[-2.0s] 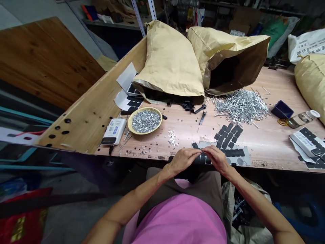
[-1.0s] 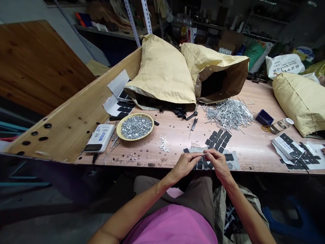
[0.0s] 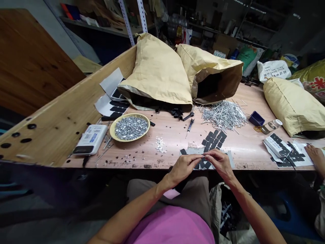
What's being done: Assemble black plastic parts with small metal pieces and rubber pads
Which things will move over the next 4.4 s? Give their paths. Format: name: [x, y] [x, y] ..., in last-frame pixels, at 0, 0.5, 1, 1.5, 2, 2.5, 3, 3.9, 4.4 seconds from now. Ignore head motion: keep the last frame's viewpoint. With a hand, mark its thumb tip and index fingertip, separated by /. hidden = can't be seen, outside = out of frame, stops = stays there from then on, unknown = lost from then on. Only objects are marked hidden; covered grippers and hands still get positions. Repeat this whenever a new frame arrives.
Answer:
black plastic part with metal rod: [201, 157] [201, 158] [186, 162] [184, 161] [194, 154] [190, 162] [196, 159] [229, 140] [232, 140]
left hand: [201, 159]/[205, 158] [201, 159]/[207, 158] [197, 159]/[202, 157] [196, 159]/[204, 157] [201, 154]/[204, 154] [201, 158]/[205, 158] [204, 150]/[202, 149] [176, 160]/[178, 155] [174, 159]/[175, 155]
right hand: [205, 156]/[203, 155] [206, 156]/[204, 156] [205, 156]/[203, 159] [206, 155]/[205, 164] [209, 149]/[204, 147] [206, 150]/[208, 160] [201, 155]/[198, 153] [219, 139]/[218, 142] [217, 140]/[217, 144]

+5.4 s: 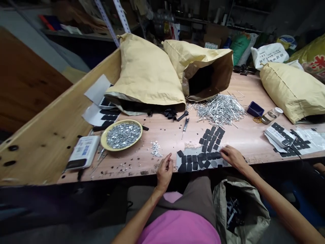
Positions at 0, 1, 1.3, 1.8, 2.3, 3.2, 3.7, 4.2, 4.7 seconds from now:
black plastic part with metal rod: [185, 125] [182, 122] [168, 141] [149, 149] [141, 157] [163, 151] [167, 155] [169, 157] [166, 163]
left hand: [170, 161]/[172, 155] [170, 154]/[177, 146] [177, 152]/[183, 147] [151, 147]/[156, 147] [143, 152]/[148, 148] [164, 150]/[169, 145] [168, 154]/[176, 151] [172, 155]/[177, 153] [176, 158]/[182, 154]
right hand: [221, 153]/[220, 155] [183, 133]/[185, 138] [174, 151]/[182, 156] [161, 134]/[162, 136] [157, 137]/[155, 140] [167, 145]/[171, 142] [170, 151]/[171, 151] [175, 150]/[173, 152] [181, 151]/[185, 158]

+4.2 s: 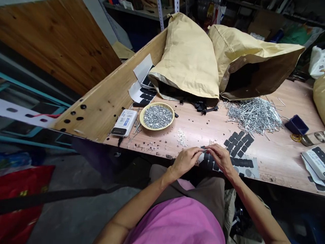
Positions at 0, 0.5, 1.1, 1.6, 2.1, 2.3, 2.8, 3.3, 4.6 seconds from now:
black plastic part with metal rod: [198, 153] [194, 158] [209, 163] [213, 160] [202, 151] [198, 151] [200, 158] [203, 160] [203, 183]
left hand: [202, 153]/[206, 152] [206, 157]/[211, 155] [216, 163]/[215, 169] [220, 162]/[217, 166] [214, 150]/[212, 150] [208, 149]/[206, 150] [211, 156]/[209, 157] [212, 159]/[211, 160] [213, 174]/[210, 176]
right hand: [208, 150]/[203, 150] [213, 152]/[213, 160] [219, 163]/[213, 160] [222, 163]/[216, 160] [224, 156]/[219, 155] [217, 169]/[213, 167] [213, 171]/[211, 171] [215, 167]/[214, 168] [213, 172]/[211, 171]

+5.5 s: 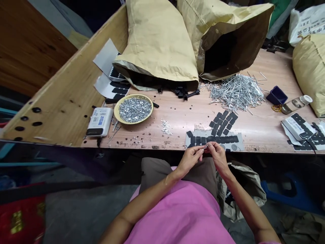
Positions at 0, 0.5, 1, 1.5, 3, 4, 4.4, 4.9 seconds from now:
black plastic part with metal rod: [202, 150] [205, 152] [208, 154] [209, 153] [207, 144] [247, 133] [249, 131] [249, 129]
left hand: [206, 149]/[207, 146] [209, 152]/[212, 152] [211, 154]/[214, 154] [210, 153]/[214, 153] [215, 143]/[217, 145] [206, 135]/[207, 134] [204, 138]/[207, 136] [204, 138]/[207, 136]
right hand: [208, 144]/[206, 146] [210, 150]/[209, 149] [213, 152]/[211, 151] [215, 152]/[211, 152] [221, 135]/[218, 148] [235, 123]/[233, 126] [237, 121]/[235, 123] [235, 125]/[230, 129]

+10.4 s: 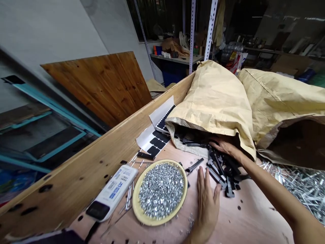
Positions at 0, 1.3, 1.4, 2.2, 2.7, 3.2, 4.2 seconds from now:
bunch of black plastic parts: hidden [198, 174] [198, 175] [201, 185] [215, 196] [221, 202] [217, 194]
left hand: [215, 185]/[206, 169] [208, 177]/[209, 174] [207, 176]/[206, 172] [215, 180]/[216, 178] [228, 197]/[225, 187] [239, 211]/[233, 199] [235, 205]/[230, 204]
right hand: [217, 139]/[214, 138] [217, 186]/[216, 189] [216, 189]/[217, 192] [236, 186]/[236, 172] [254, 195]/[241, 187] [240, 208]/[232, 193] [244, 225]/[251, 201]

